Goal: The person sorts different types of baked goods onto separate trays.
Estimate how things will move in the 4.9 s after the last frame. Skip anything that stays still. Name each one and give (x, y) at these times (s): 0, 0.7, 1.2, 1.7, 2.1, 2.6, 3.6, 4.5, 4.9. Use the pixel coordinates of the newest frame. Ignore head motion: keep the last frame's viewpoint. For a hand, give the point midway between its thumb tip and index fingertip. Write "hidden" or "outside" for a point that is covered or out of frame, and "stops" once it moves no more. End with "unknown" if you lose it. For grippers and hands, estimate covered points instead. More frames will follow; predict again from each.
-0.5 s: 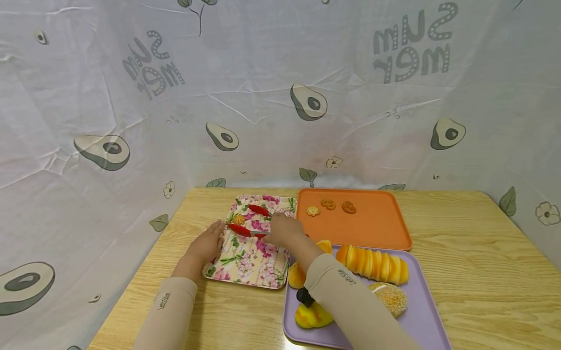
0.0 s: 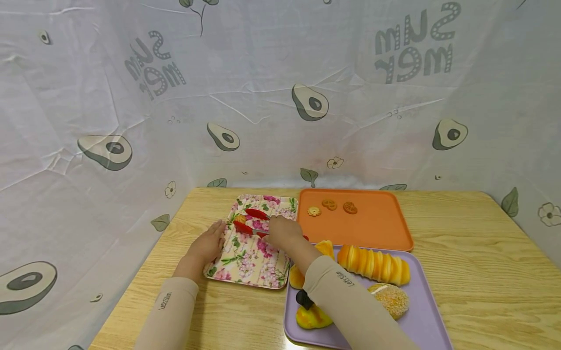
red-tipped metal tongs: (266, 226) (267, 227) (265, 226) (265, 227) (267, 226) (280, 219) (334, 217) (346, 228) (347, 229)
small golden swirl cookie: (240, 219) (240, 219) (240, 219) (240, 219) (240, 221) (248, 217) (303, 210) (310, 222) (311, 223)
right hand: (273, 233) (273, 232) (272, 233) (272, 230) (275, 230) (287, 223) (341, 219) (355, 230) (356, 233)

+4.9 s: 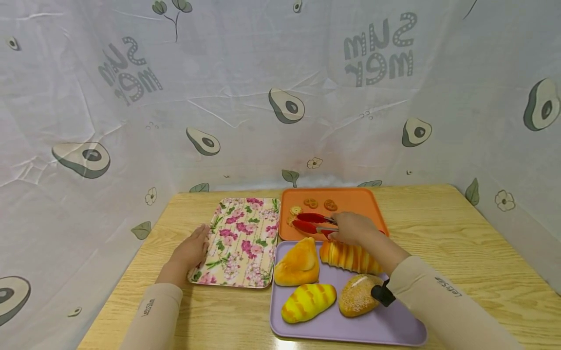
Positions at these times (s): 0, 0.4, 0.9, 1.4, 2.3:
red-tipped metal tongs: (327, 225) (330, 220) (357, 200) (397, 209) hidden
right hand: (335, 228) (336, 220) (366, 204) (407, 214) unknown

